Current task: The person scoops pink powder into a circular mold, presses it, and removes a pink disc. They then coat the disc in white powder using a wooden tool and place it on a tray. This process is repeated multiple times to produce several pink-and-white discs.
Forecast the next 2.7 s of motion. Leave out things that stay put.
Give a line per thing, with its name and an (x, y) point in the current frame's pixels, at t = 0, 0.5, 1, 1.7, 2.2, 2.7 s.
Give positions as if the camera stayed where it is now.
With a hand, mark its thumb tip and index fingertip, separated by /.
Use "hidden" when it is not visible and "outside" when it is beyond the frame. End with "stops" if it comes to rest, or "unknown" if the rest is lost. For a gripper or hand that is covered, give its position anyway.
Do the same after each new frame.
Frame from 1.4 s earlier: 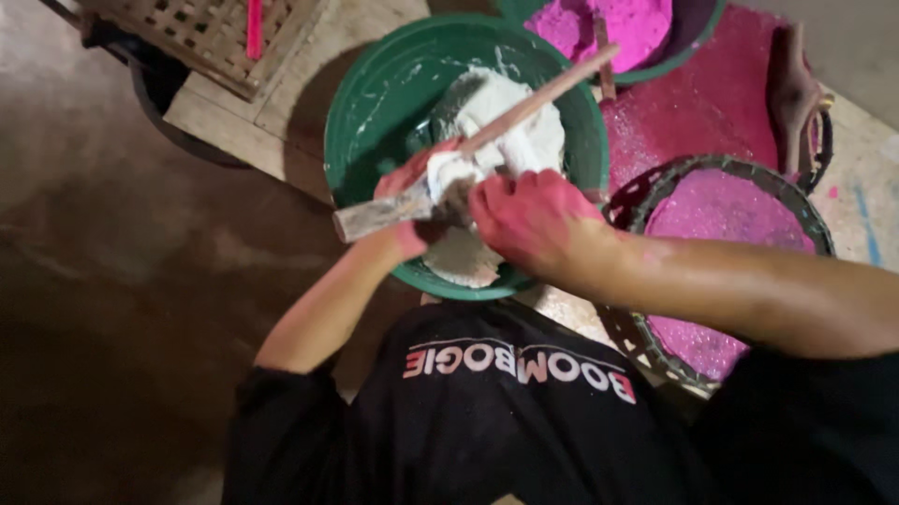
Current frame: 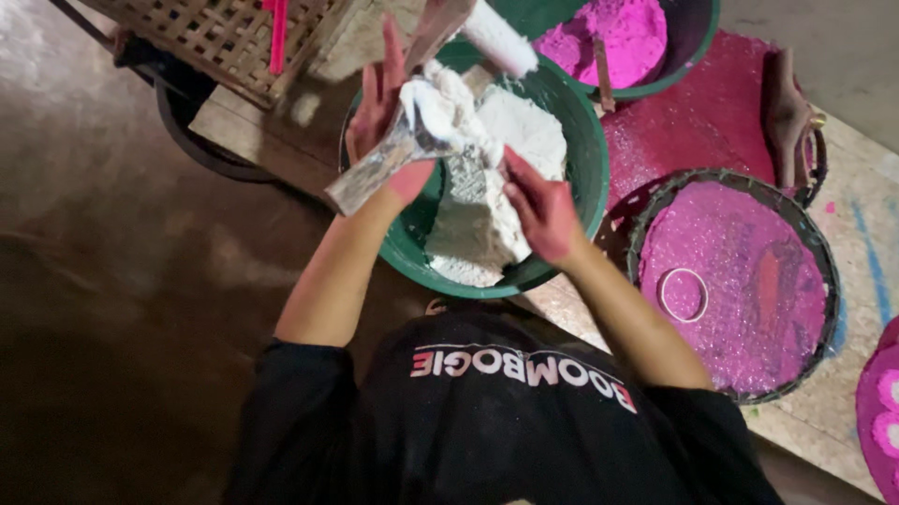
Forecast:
wooden press mold with brass cylinder: (405, 144) (412, 142) (361, 129) (386, 137) (588, 266) (759, 344)
wooden plunger with white peg: (466, 24) (498, 38) (473, 63) (467, 41) (831, 303) (831, 345)
small wooden spatula for white dough: (492, 157) (494, 154) (617, 85) (497, 197) (515, 186) (515, 186)
left hand: (436, 114)/(380, 31) (439, 113)/(413, 47) (394, 176)/(403, 133) (427, 193)/(441, 166) (603, 305)/(622, 276) (795, 398)/(814, 370)
right hand: (510, 189)/(509, 149) (511, 190)/(506, 149) (645, 116)/(640, 78) (532, 214)/(518, 177) (754, 338)/(865, 287) (876, 430)/(874, 351)

